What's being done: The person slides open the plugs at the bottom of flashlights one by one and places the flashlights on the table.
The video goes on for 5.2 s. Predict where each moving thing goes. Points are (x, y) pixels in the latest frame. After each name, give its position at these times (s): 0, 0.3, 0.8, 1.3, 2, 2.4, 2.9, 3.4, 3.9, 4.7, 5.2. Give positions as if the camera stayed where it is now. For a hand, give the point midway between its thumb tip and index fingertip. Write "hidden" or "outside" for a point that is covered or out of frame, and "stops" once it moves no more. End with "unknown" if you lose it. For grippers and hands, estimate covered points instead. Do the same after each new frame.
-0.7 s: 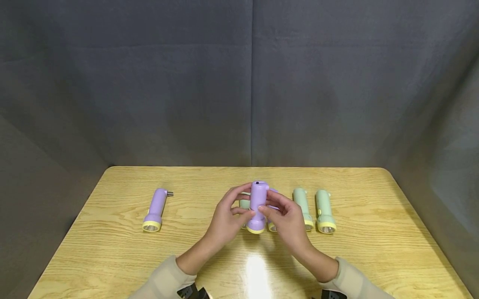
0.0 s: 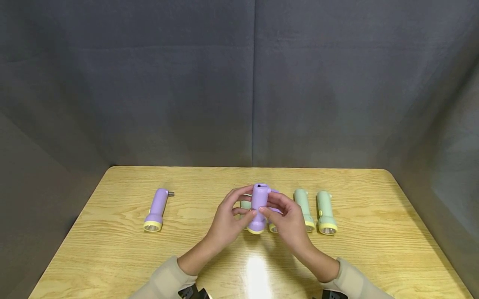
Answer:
right hand: (261, 199) (260, 201) (260, 204) (259, 207) (257, 208) (256, 209) (256, 210) (256, 210) (256, 211) (256, 208) (260, 205)

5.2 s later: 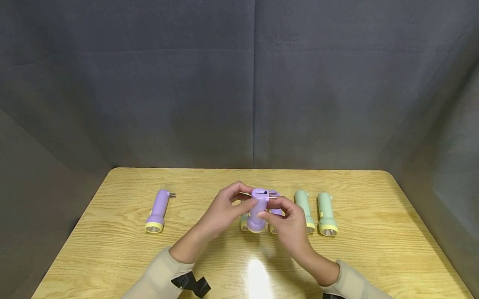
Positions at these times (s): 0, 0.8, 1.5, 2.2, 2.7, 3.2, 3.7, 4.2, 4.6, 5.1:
purple flashlight with yellow rim: (257, 211) (258, 211) (254, 206) (254, 205) (254, 206) (254, 202) (245, 200) (231, 199) (220, 197) (208, 200)
left hand: (257, 196) (256, 197) (251, 186) (250, 184) (249, 185) (249, 189) (241, 186) (228, 186) (218, 184) (207, 188)
right hand: (261, 206) (261, 204) (261, 204) (256, 212) (257, 212) (256, 208) (249, 204) (234, 201) (224, 199) (212, 200)

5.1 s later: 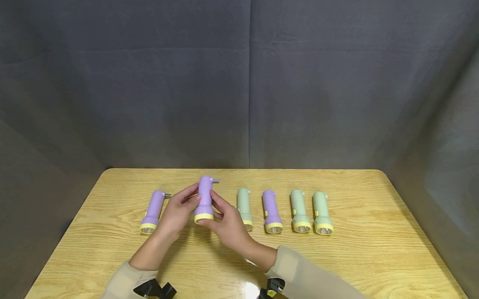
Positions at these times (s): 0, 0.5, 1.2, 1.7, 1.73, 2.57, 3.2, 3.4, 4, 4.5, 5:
purple flashlight with yellow rim: (204, 200) (198, 205) (191, 209) (189, 210) stops
left hand: (203, 188) (196, 192) (190, 198) (187, 198) (187, 198) (185, 198) (185, 199) (184, 198) (185, 192) (199, 188) (220, 191)
right hand: (209, 201) (201, 204) (194, 208) (193, 210) (193, 210) (190, 211) (190, 212) (190, 212) (198, 211) (217, 210) (237, 211)

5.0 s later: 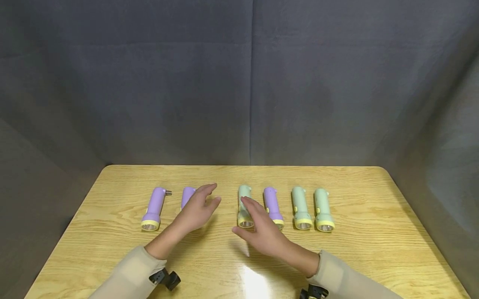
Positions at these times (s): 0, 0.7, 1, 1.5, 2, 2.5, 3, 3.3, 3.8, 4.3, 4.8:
left hand: (221, 188) (235, 191) (237, 191) (242, 192) (245, 193) (244, 193) (243, 194) (243, 194) (243, 193) stops
right hand: (238, 209) (243, 208) (243, 208) (245, 206) (245, 206) (244, 206) (244, 206) (242, 206) (245, 207) (245, 206) (250, 204)

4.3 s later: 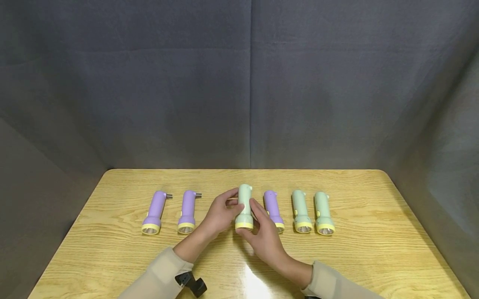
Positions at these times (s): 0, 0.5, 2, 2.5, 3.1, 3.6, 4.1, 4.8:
right hand: (245, 210) (250, 207) (252, 197) (253, 198) (251, 199) (250, 198) (250, 199) (250, 203)

